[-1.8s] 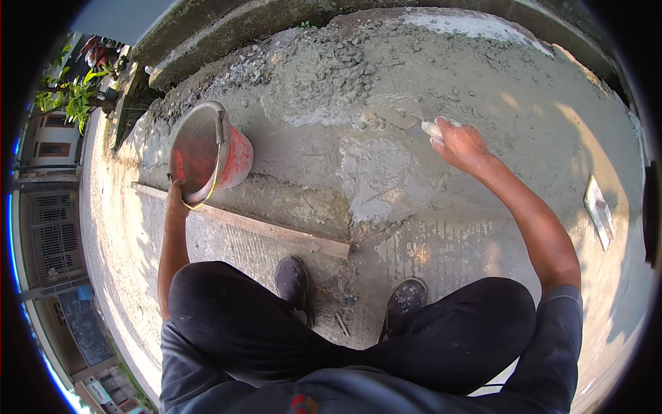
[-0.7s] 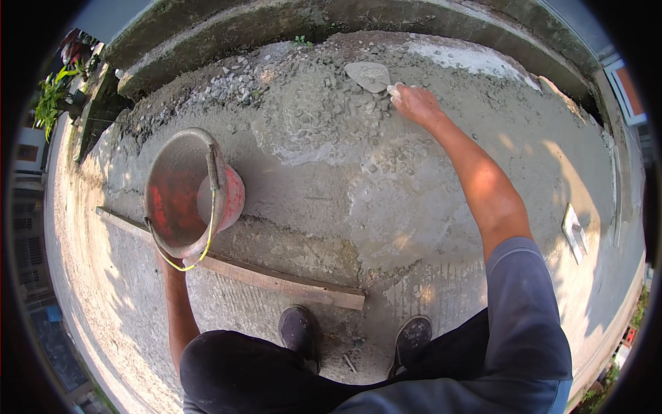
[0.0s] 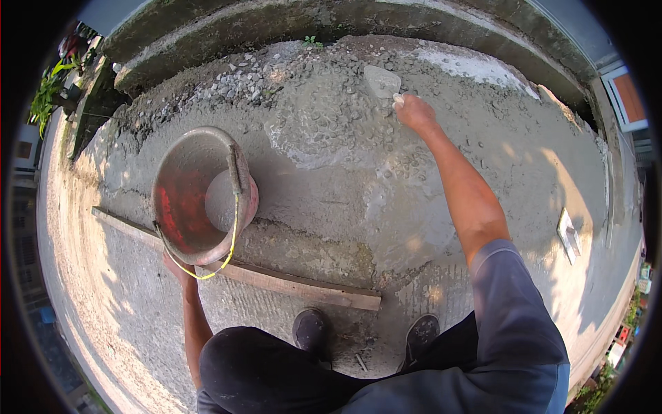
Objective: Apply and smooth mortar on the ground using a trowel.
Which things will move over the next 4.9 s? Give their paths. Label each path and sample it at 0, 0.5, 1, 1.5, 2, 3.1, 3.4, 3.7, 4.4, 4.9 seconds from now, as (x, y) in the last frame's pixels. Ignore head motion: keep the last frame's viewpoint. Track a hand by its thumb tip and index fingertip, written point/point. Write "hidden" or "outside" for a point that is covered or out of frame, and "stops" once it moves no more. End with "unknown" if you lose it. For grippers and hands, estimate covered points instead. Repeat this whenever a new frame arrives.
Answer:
pointed trowel with pale handle: (391, 92) (355, 114) (313, 103) (296, 101) (322, 135) (346, 94) (308, 90) (305, 125) (285, 123) (287, 115)
left hand: (182, 243)/(177, 236) (176, 257)/(178, 255) (172, 264)/(178, 259) (182, 262)/(180, 261) stops
right hand: (399, 105)/(407, 101) (356, 112)/(355, 126) (317, 100)/(320, 116) (293, 100)/(299, 114) (317, 138)/(316, 153) (345, 93)/(350, 107) (305, 89)/(312, 100) (322, 135)/(329, 128) (309, 131)/(307, 118) (297, 124)/(306, 120)

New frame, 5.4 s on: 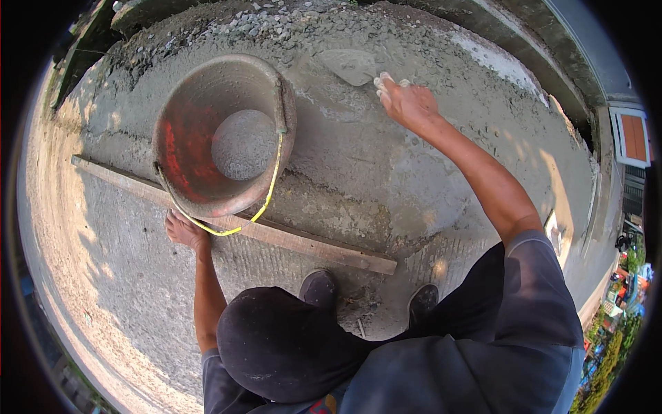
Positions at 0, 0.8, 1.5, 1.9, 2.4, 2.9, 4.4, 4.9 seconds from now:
pointed trowel with pale handle: (367, 75) (383, 55) (348, 45) (422, 53) (448, 78) (429, 68) (376, 60) (344, 55)
right hand: (386, 96)/(390, 85) (395, 65)/(391, 66) (359, 51)/(358, 54) (430, 64)/(428, 64) (450, 78)/(449, 88) (429, 65)/(428, 73) (376, 66)/(381, 74) (345, 59)/(353, 64)

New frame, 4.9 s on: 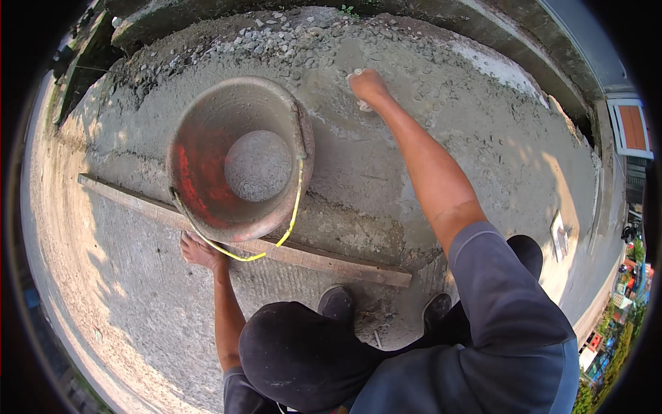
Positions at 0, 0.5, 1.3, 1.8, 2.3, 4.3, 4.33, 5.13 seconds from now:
pointed trowel with pale handle: (354, 70) (321, 65) (368, 66) (410, 65) (391, 100) (432, 77) (431, 81) (435, 88)
left hand: (194, 231)/(187, 231) (195, 229)/(187, 228) (194, 231)/(186, 231) (200, 230)/(185, 230) (198, 228)/(184, 232) (200, 230)/(179, 232) (199, 231)/(178, 233) (210, 236)/(184, 225)
right hand: (355, 75)/(362, 80) (326, 76)/(330, 76) (377, 73)/(381, 70) (416, 74)/(421, 73) (409, 120)/(412, 111) (440, 89)/(442, 83) (442, 100)/(443, 92) (449, 100)/(453, 98)

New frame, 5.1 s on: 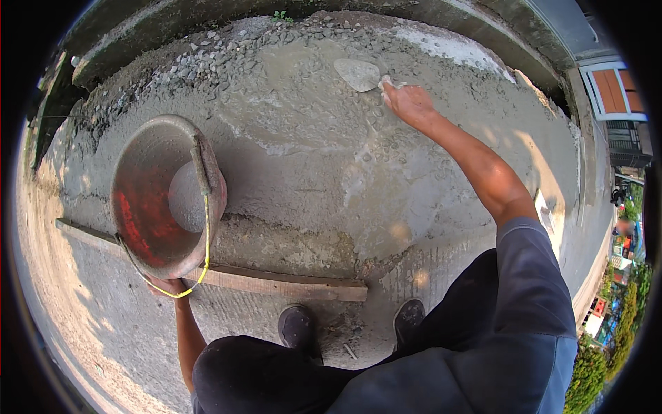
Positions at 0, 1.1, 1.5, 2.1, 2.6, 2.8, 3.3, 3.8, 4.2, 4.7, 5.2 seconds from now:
red bucket with yellow handle: (169, 197) (169, 197) (169, 197) (169, 197) (169, 197) (169, 201) (128, 230) (97, 399) (507, 321) (585, 204) (601, 217)
pointed trowel with pale handle: (373, 81) (310, 71) (238, 107) (369, 88) (402, 106) (325, 176) (312, 210) (312, 210) (312, 210) (312, 210) hidden
left hand: (168, 270)/(147, 261) (160, 264)/(150, 269) (156, 267)/(149, 269) (158, 262)/(150, 264) (125, 263)/(144, 247) (148, 250)/(164, 241) (123, 312)/(130, 300) unknown
right hand: (390, 92)/(395, 88) (314, 75)/(322, 77) (248, 114)/(254, 108) (377, 91)/(383, 88) (413, 127)/(416, 116) (357, 193)/(352, 174) (456, 255)/(457, 240) outside outside (553, 401)/(547, 402) (572, 365)/(569, 362)

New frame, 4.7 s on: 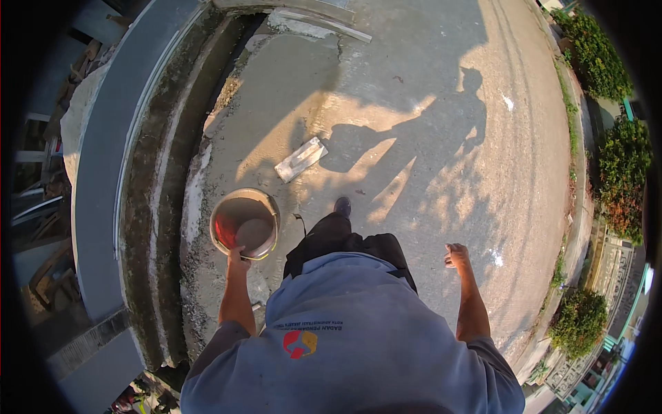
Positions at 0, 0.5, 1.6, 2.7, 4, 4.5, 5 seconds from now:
red bucket with yellow handle: (244, 225) (275, 153) (320, 37) outside outside outside outside
left hand: (244, 243)/(244, 242) (274, 166)/(272, 168) (324, 32)/(321, 37) outside outside outside outside
right hand: (449, 249)/(448, 250) (453, 184)/(451, 183) (470, 49)/(470, 54) outside outside outside outside

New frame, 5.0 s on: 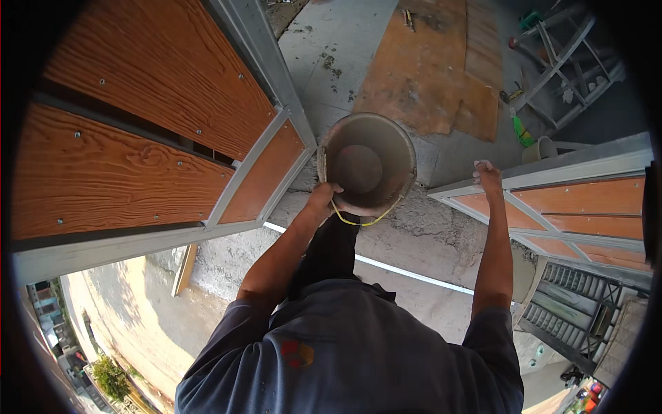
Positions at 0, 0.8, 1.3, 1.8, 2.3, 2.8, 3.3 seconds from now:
red bucket with yellow handle: (366, 165) (349, 55) (303, 23) (281, 10) outside outside outside
left hand: (341, 186)/(344, 184) (337, 71)/(338, 73) (301, 35)/(301, 38) (279, 18)/(278, 20) outside/(262, 2) outside outside/(254, 1)
right hand: (478, 165)/(476, 164) (434, 161)/(435, 168) (426, 46)/(427, 51) (400, 22)/(403, 28) outside outside outside

